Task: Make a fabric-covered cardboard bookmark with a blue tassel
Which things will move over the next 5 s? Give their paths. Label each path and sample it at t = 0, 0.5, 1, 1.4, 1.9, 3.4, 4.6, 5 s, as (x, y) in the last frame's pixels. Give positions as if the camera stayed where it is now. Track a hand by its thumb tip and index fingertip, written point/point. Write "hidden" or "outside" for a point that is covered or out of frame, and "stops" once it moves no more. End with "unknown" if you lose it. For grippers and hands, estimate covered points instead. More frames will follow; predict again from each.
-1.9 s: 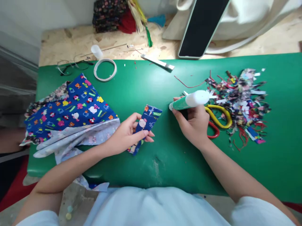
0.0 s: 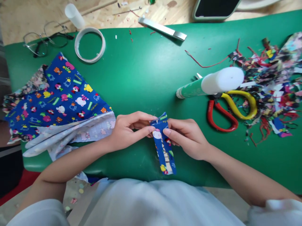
blue fabric-covered cardboard strip: (164, 144) (186, 156) (193, 163) (191, 160) (178, 164) (183, 162) (178, 163) (175, 160)
left hand: (156, 129)/(157, 120) (155, 138)/(164, 128) (152, 138)/(153, 143) (154, 135)/(152, 136) (158, 131)/(147, 143) (156, 138)/(143, 146) (158, 136)/(144, 144) (156, 135)/(146, 146)
right hand: (162, 130)/(167, 139) (165, 127)/(171, 137) (162, 132)/(172, 141) (166, 138)/(178, 145) (156, 144)/(163, 151) (163, 137)/(167, 146) (157, 148)/(172, 152) (172, 149)/(181, 153)

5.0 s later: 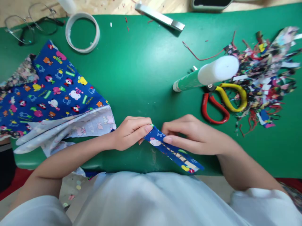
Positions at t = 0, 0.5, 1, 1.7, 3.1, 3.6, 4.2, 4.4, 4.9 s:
blue fabric-covered cardboard strip: (172, 149) (172, 159) (173, 160) (173, 159) (172, 159) (173, 160) (163, 142) (163, 145) (163, 148)
left hand: (153, 126)/(143, 138) (152, 124)/(142, 136) (153, 123)/(142, 136) (153, 123)/(143, 137) (153, 123)/(143, 137) (154, 124)/(147, 137) (150, 116)/(155, 123) (152, 118)/(154, 124) (153, 120)/(151, 127)
right hand: (169, 139)/(177, 143) outside outside outside outside (206, 0)/outside (207, 0)/outside outside (206, 5)/outside

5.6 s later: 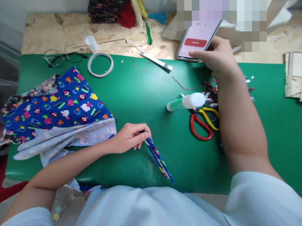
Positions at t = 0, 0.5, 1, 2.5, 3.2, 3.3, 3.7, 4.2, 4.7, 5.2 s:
blue fabric-covered cardboard strip: (158, 158) (156, 163) (151, 162) (149, 164) (150, 160) (151, 159) (144, 131) (135, 115) (137, 116) (142, 110)
left hand: (151, 134)/(149, 139) (151, 136)/(147, 142) (153, 143)/(147, 142) (154, 142)/(142, 151) (152, 137)/(139, 147) (152, 136)/(139, 145) (125, 109)/(126, 122) (137, 116)/(132, 125) (147, 126)/(142, 125) (142, 133)/(142, 129)
right hand: (189, 53)/(193, 43) (193, 49)/(194, 42) (161, 148)/(171, 151) (153, 142)/(158, 148) (157, 138)/(161, 148) (158, 136)/(160, 146) (154, 143)/(157, 147) (153, 135)/(156, 144) (154, 142)/(156, 136) (153, 132)/(152, 133)

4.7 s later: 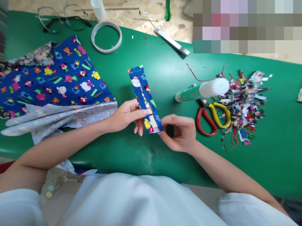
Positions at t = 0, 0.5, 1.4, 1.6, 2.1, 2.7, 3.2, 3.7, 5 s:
blue fabric-covered cardboard strip: (145, 100) (149, 96) (140, 104) (138, 105) (140, 104) (138, 103) stops
green and white glue stick: (200, 91) (200, 91) (200, 91) (200, 91) (195, 89) (183, 104) (177, 103) (178, 99) (185, 98)
left hand: (157, 111)/(148, 112) (146, 121)/(146, 117) (146, 116)/(151, 107) (145, 112)/(149, 108) (149, 111)/(152, 107) (150, 119)/(157, 115) (149, 118)/(156, 114) (149, 118)/(157, 113) (148, 118)/(156, 112)
right hand: (158, 131)/(164, 123) (158, 121)/(157, 121) (176, 114)/(183, 114) (181, 106)/(209, 103) (195, 102)/(202, 90) (175, 109)/(183, 96) (163, 111)/(172, 98) (171, 106)/(172, 97) (192, 102)/(193, 90)

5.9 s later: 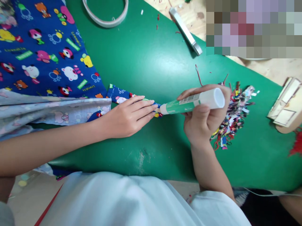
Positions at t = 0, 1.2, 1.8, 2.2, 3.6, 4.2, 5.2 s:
green and white glue stick: (191, 104) (177, 126) (173, 129) (177, 128) (184, 115) (184, 117) (175, 123)
right hand: (198, 106)/(196, 95) (159, 124)/(171, 121) (156, 124)/(167, 125) (162, 130)/(177, 127) (175, 114)/(189, 106) (178, 122)/(193, 107) (161, 133)/(165, 117)

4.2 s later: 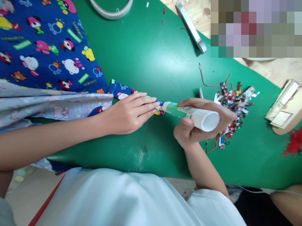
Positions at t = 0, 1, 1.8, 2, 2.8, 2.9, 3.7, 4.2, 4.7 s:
blue fabric-covered cardboard strip: (137, 98) (138, 98) (138, 98) (138, 98) (139, 99) (139, 99) (138, 99) (142, 103) (164, 115)
green and white glue stick: (188, 114) (178, 121) (186, 128) (174, 127) (188, 123) (194, 124) (182, 128) (213, 75) (231, 91)
left hand: (148, 118)/(157, 112) (148, 117)/(155, 111) (148, 117)/(155, 110) (148, 117)/(156, 110) (147, 117)/(156, 112) (147, 117)/(155, 111) (147, 115)/(154, 110) (149, 108)/(159, 101) (161, 110)/(179, 113)
right hand: (181, 119)/(197, 105) (163, 130)/(168, 114) (171, 130)/(180, 120) (162, 132)/(171, 121) (176, 126)/(179, 111) (173, 124)/(185, 110) (161, 134)/(174, 126) (234, 89)/(203, 90) (199, 91)/(217, 81)

